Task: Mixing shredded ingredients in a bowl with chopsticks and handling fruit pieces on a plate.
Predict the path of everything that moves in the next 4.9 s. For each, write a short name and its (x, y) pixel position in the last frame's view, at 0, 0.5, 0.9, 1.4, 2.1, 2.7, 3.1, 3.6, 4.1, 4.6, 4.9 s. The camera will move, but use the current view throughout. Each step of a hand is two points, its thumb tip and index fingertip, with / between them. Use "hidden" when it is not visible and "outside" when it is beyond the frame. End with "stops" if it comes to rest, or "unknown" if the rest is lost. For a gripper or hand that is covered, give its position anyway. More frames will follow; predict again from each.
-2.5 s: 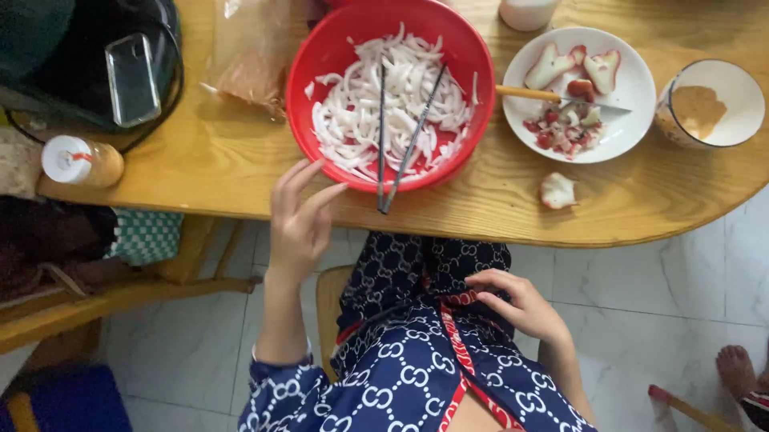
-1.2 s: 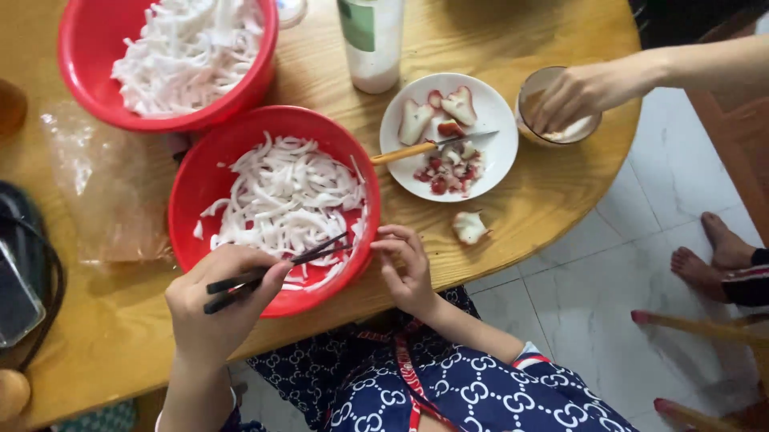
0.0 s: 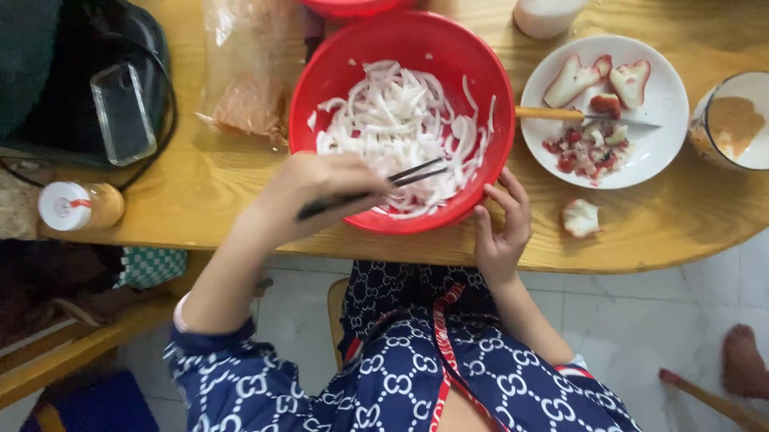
pair of black chopsticks: (373, 188) (375, 238) (407, 164) (385, 195) (385, 190) (384, 190) (388, 181) (397, 177) (394, 175) (385, 176) (386, 175)
piece of rose apple: (580, 217) (580, 217) (580, 217) (580, 217) (571, 219) (655, 231) (731, 197) (674, 201) (729, 143) (629, 145) (613, 141)
left hand: (382, 204)/(394, 197) (391, 245)/(405, 233) (434, 164)/(440, 157) (405, 199)/(449, 176) (403, 191)/(442, 169) (410, 198)/(450, 168) (404, 187)/(452, 162) (419, 183)/(455, 156) (415, 182)/(457, 155) (408, 179)/(446, 152) (404, 177)/(448, 147)
right hand: (479, 205)/(488, 187) (476, 207)/(485, 185) (483, 206)/(488, 185) (588, 231)/(631, 218) (564, 233)/(590, 218) (650, 238)/(680, 224) (745, 205)/(748, 194) (685, 209)/(688, 210) (741, 163)/(757, 123) (641, 149)/(641, 148) (612, 143)/(620, 141)

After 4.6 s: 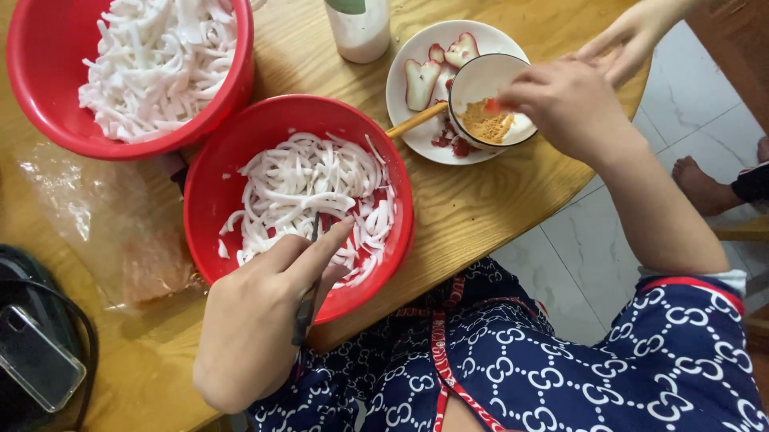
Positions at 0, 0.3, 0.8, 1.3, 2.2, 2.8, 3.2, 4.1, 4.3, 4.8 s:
pair of black chopsticks: (309, 276) (309, 272) (310, 265) (294, 266) (304, 274) (303, 256) (305, 246) (224, 286) (224, 250) (234, 318)
piece of rose apple: (495, 106) (482, 108) (535, 67) (483, 180) (519, 407) (492, 312) (473, 285) (413, 130) (390, 124) (394, 99)
left hand: (330, 266)/(346, 223) (326, 265)/(345, 218) (336, 255)/(348, 210) (323, 250)/(332, 203) (330, 255)/(341, 208) (322, 238)/(333, 193) (322, 239)/(332, 193) (259, 271)/(250, 224) (258, 225)/(250, 187) (252, 311)/(253, 292)
right hand: (506, 104)/(505, 102) (482, 109)/(487, 104) (547, 68)/(544, 47) (499, 183)/(481, 163) (542, 420)/(599, 431) (553, 319)/(537, 320) (513, 296)/(497, 283) (419, 138)/(421, 118) (399, 124)/(403, 106) (400, 104)/(403, 84)

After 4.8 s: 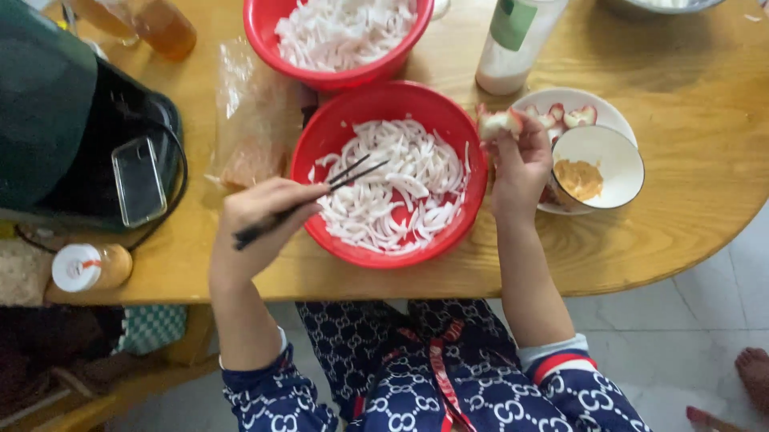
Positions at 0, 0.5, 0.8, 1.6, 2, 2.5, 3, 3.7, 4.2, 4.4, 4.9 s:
pair of black chopsticks: (310, 202) (398, 177) (315, 205) (364, 257) (376, 285) (379, 172) (310, 140) (270, 264) (271, 249) (279, 254) (279, 254)
piece of rose apple: (499, 124) (492, 127) (492, 126) (482, 131) (480, 130) (483, 133) (478, 133) (454, 139) (498, 195) (484, 175) (494, 155)
left hand: (322, 206)/(332, 191) (413, 185)/(421, 174) (337, 204)/(343, 195) (382, 268)/(393, 253) (400, 292)/(406, 276) (392, 176)/(397, 166) (320, 145)/(322, 124) (276, 251)/(283, 239) (284, 256)/(249, 216) (287, 266)/(248, 224) (304, 281)/(247, 223)
right hand: (501, 130)/(511, 117) (494, 132)/(505, 120) (495, 131)/(505, 119) (486, 132)/(493, 123) (483, 132)/(494, 121) (486, 136)/(497, 119) (481, 136)/(490, 123) (456, 141)/(465, 122) (493, 198)/(507, 180) (479, 176)/(493, 169) (499, 158)/(505, 150)

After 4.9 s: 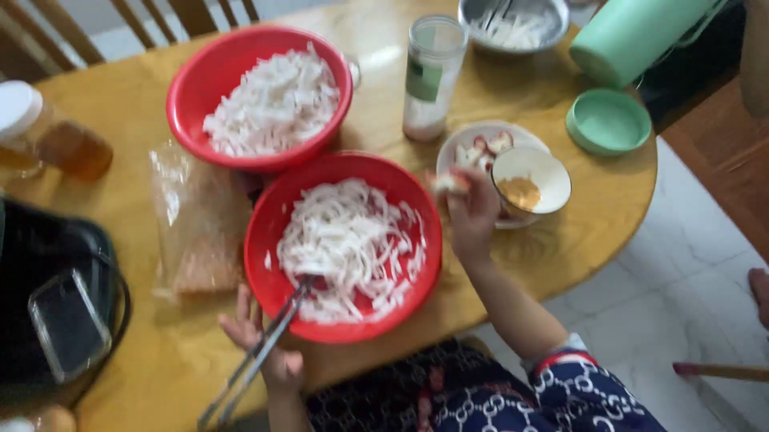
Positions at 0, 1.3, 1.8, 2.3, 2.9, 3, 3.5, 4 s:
piece of rose apple: (448, 182) (524, 282) (499, 289) (476, 306) (469, 284) (468, 279) (468, 292) (465, 287)
left hand: (300, 362)/(222, 319) (310, 374)/(234, 352) (369, 402)/(351, 402) (505, 408)/(486, 353) (380, 385)/(373, 395) (394, 394)/(363, 395) (508, 378)/(493, 339) (298, 423)/(272, 416)
right hand: (454, 184)/(456, 176) (529, 287)/(536, 271) (508, 302)/(504, 273) (476, 330)/(492, 299) (468, 299)/(484, 278) (468, 293)/(482, 272) (473, 305)/(478, 283) (466, 290)/(470, 272)

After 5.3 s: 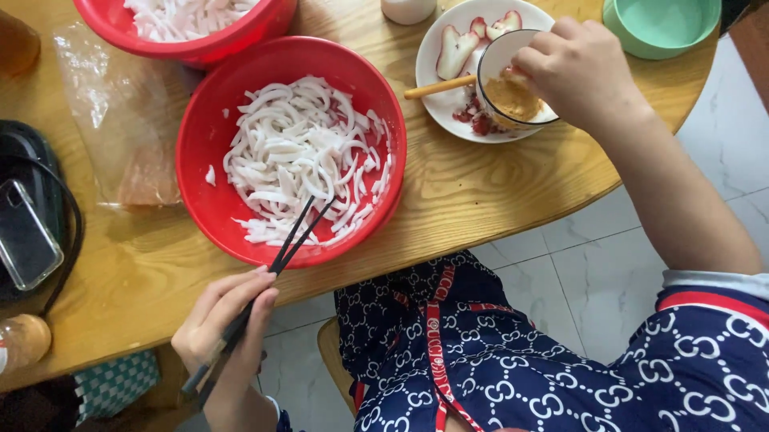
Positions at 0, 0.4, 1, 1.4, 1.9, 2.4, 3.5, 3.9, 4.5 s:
pair of black chopsticks: (258, 298) (266, 297) (266, 287) (268, 286) (264, 287) (321, 202) (228, 263) (363, 239) (140, 211)
piece of rose apple: (514, 76) (527, 84) (517, 94) (466, 375) (390, 346) (404, 86) (396, 76) (396, 81) (389, 87)
left hand: (270, 287)/(270, 278) (278, 292)/(275, 282) (276, 283)/(273, 271) (275, 281)/(272, 269) (258, 281)/(266, 272) (333, 212)/(325, 193) (248, 254)/(260, 231) (369, 237)/(383, 221) (137, 186)/(129, 155)
right hand: (508, 67)/(531, 70) (531, 74)/(537, 74) (529, 95)/(515, 66) (478, 369)/(433, 376) (397, 335)/(381, 369) (409, 89)/(409, 69) (400, 78)/(399, 63) (399, 80)/(397, 68) (390, 90)/(388, 75)

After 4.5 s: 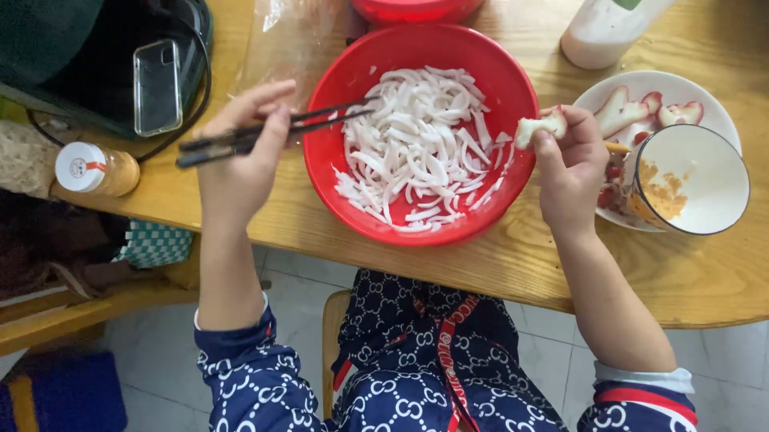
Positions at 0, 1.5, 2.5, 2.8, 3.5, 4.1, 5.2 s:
pair of black chopsticks: (276, 132) (434, 190) (306, 201) (308, 186) (392, 164) (423, 185) (407, 243)
piece of rose apple: (541, 127) (525, 139) (522, 137) (520, 137) (535, 133) stops
left hand: (288, 112)/(298, 83) (452, 188)/(465, 175) (313, 192)/(326, 162) (321, 174)/(331, 144) (399, 165)/(414, 151) (435, 177)/(456, 153) (419, 228)/(441, 201)
right hand: (541, 131)/(546, 116) (529, 144)/(536, 125) (524, 141)/(532, 122) (522, 142)/(529, 125) (539, 135)/(543, 119) stops

